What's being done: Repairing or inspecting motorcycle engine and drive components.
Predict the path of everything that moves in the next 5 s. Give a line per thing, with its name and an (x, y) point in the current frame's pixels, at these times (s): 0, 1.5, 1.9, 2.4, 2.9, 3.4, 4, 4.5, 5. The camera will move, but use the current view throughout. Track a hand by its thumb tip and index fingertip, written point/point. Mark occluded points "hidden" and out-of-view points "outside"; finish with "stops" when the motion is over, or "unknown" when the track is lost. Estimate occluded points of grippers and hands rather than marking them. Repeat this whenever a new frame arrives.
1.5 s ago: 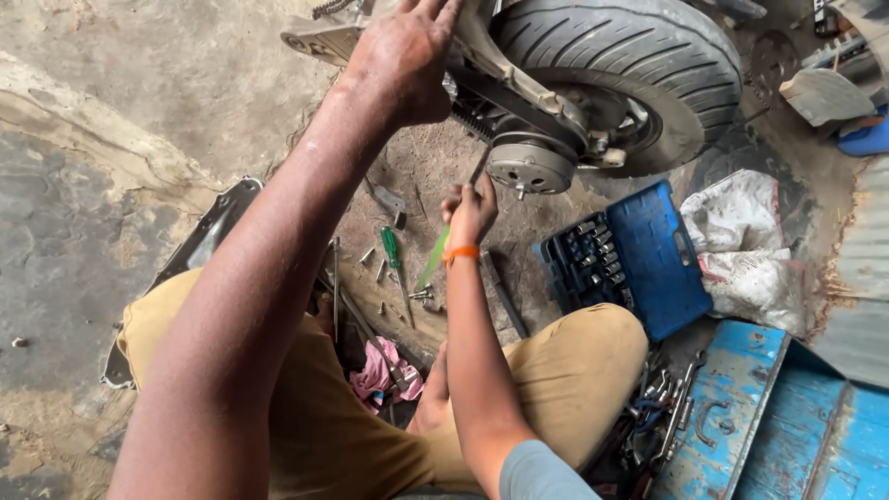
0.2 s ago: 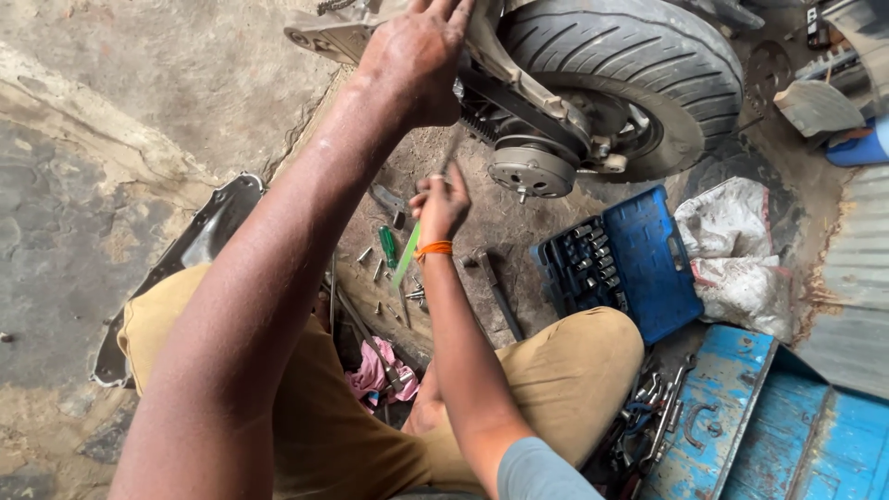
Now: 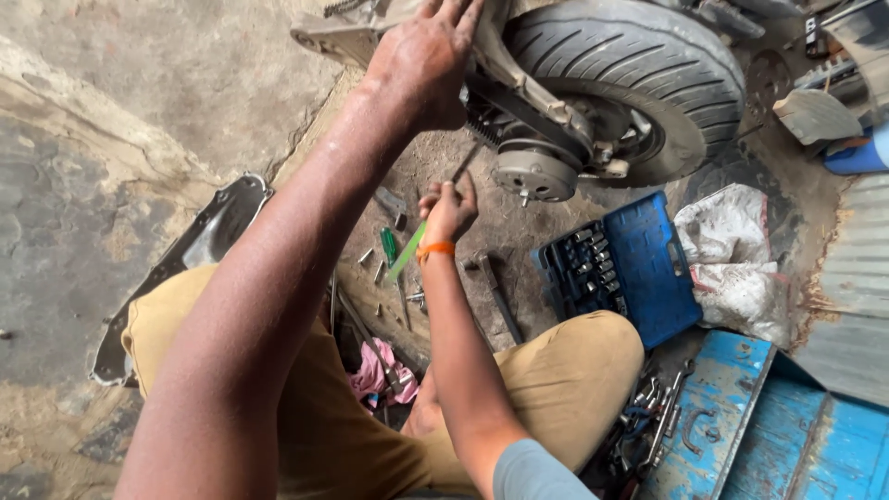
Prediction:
green-handled metal file: (433, 211) (448, 222) (438, 287) (429, 304) (427, 311) (429, 320) (428, 309) (418, 299) (403, 303)
left hand: (438, 101)/outside (442, 100)/outside (455, 90)/outside (409, 10)/outside (425, 1)/(432, 14) outside (319, 19)/outside (282, 111)/(256, 86) (365, 202)/(348, 165)
right hand: (443, 181)/(462, 163) (464, 190)/(463, 194) (443, 267)/(438, 278) (434, 291)/(436, 292) (430, 305)/(430, 306) (431, 318)/(432, 320) (431, 308)/(431, 309) (420, 288)/(420, 293) (404, 299)/(407, 301)

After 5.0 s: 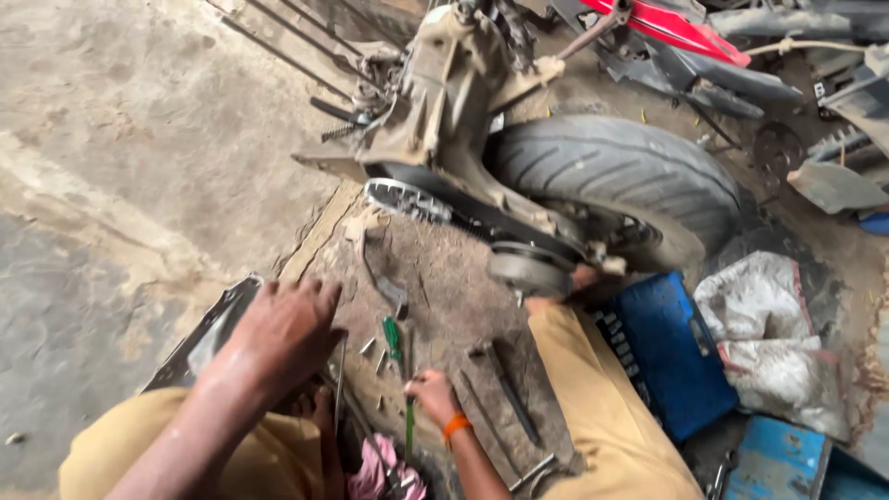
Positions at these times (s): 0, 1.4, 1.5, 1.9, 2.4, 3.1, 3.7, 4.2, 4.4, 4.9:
green-handled metal file: (410, 389) (419, 269) (429, 236) hidden hidden (486, 459) outside stops
pink rag: (385, 472) (385, 472) (385, 472) (385, 472) (385, 472) (385, 472) (385, 472) (365, 495) (384, 471) (394, 356)
left hand: (347, 325)/(334, 288) (293, 302)/(316, 273) (302, 305)/(310, 273) (323, 289)/(294, 286) (317, 289)/(288, 290) (322, 289)/(292, 283) (326, 286)/(298, 285) (327, 282)/(305, 274) (333, 294)/(300, 293) (411, 337)/(421, 320)
right hand: (409, 387)/(412, 388) (405, 411)/(399, 393) (405, 389)/(401, 369) (435, 351)/(429, 337) (546, 357)/(537, 353) (469, 352)/(465, 353) (361, 439)/(362, 428) outside outside (423, 383)/(416, 348)

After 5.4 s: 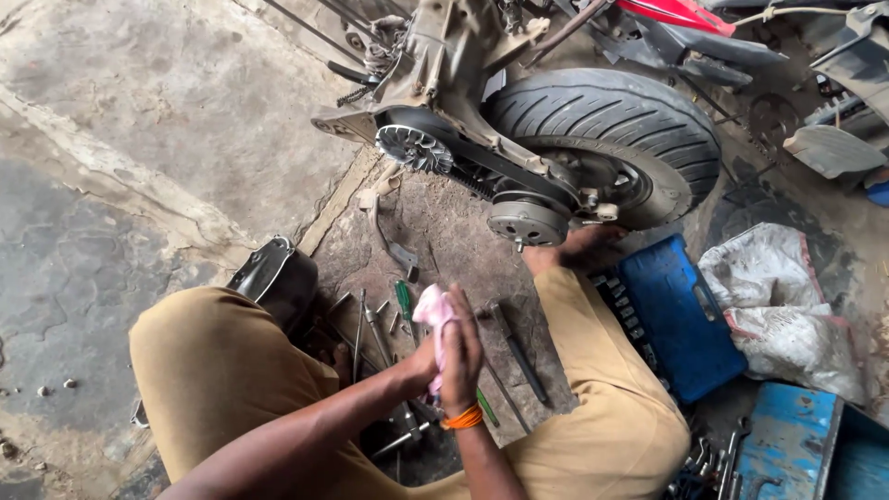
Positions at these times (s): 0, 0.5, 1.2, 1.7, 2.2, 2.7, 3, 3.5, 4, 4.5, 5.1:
pink rag: (438, 326) (429, 332) (432, 338) (496, 330) (537, 230) (524, 238) (534, 244) (536, 257) (525, 273) (547, 236) (539, 279)
left hand: (464, 341)/(472, 340) (446, 307)/(438, 288) (464, 335)/(456, 304) (508, 405)/(502, 351) (497, 370)/(483, 359) (484, 376)/(476, 350) (485, 377)/(478, 345) (483, 379)/(478, 344) (467, 377)/(470, 349) (466, 382)/(470, 347) (463, 381)/(467, 341)
right hand: (451, 328)/(450, 294) (448, 343)/(439, 325) (459, 348)/(431, 336) (535, 318)/(521, 311) (532, 231)/(546, 222) (494, 230)/(512, 227) (550, 228)/(561, 218) (571, 247)/(577, 233) (583, 240)/(592, 237) (539, 224)/(541, 216) (596, 240)/(576, 245)

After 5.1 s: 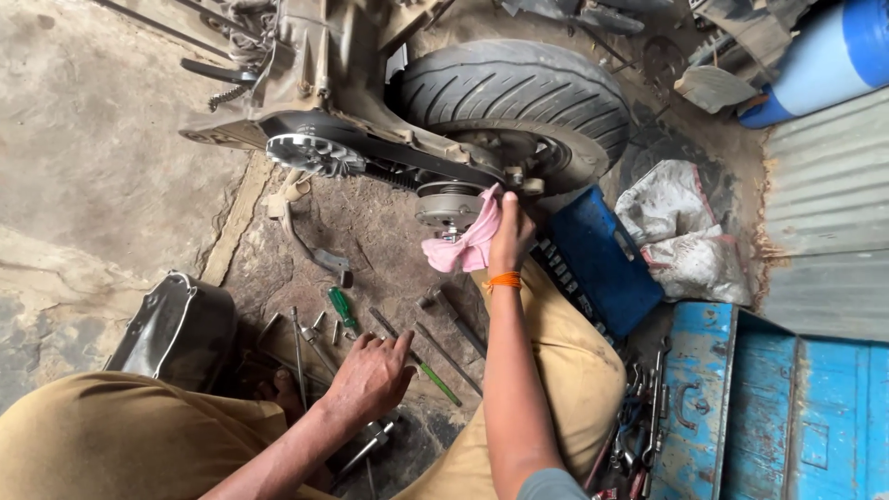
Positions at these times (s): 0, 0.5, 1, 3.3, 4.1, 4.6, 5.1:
pink rag: (465, 243) (441, 250) (430, 247) (425, 236) (322, 316) stops
timing chain: (226, 97) (226, 97) (226, 97) (146, 89) (117, 71) (118, 64) (115, 60)
round metal clutch drum: (451, 208) (451, 208) (451, 208) (451, 208) (451, 208) (426, 207) (422, 204)
finned variator pulley: (315, 154) (315, 154) (315, 154) (315, 154) (315, 154) (281, 154) (278, 150)
black drive belt: (394, 153) (394, 153) (394, 153) (394, 153) (394, 153) (360, 154) (356, 149)
left hand: (410, 371)/(405, 329) (410, 374)/(405, 333) (241, 161)/(224, 152) (64, 56)/(76, 69) (54, 49)/(4, 44) (58, 42)/(21, 44) (55, 34)/(7, 35)
right hand: (511, 195)/(493, 203) (499, 193)/(487, 194) (471, 188)/(479, 191) (480, 207)/(471, 211) (432, 263)/(443, 257) (450, 226)/(483, 229) (454, 218)/(478, 214)

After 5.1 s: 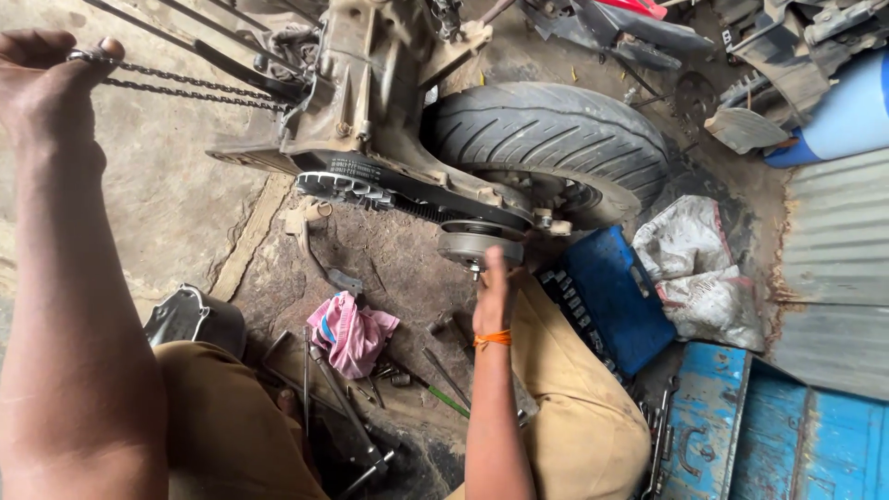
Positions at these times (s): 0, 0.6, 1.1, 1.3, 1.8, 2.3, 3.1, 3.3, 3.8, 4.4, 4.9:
timing chain: (183, 86) (188, 89) (186, 87) (189, 89) (187, 85) (178, 93) (183, 82) (194, 83) (197, 82) (193, 89) (275, 131)
finned variator pulley: (344, 190) (346, 191) (346, 191) (348, 191) (345, 193) (342, 195) (344, 195) (350, 197) (351, 202) (354, 202) (367, 197)
left hand: (112, 45)/(62, 44) (119, 51)/(70, 48) (118, 48)/(78, 44) (122, 51)/(88, 52) (116, 49)/(82, 49) (110, 52)/(74, 51) (119, 36)/(87, 36) (115, 38)/(91, 38) (101, 24)/(86, 29) (99, 35)/(96, 61) (135, 113)/(105, 94)
right hand: (498, 252)/(516, 244) (470, 225)/(513, 238) (519, 232)/(498, 237) (523, 235)/(511, 237) (491, 228)/(501, 231) (523, 236)/(507, 246) (529, 239)/(486, 233) (517, 250)/(483, 242) (519, 253)/(494, 243) (503, 256)/(485, 248) (453, 272)/(449, 270)

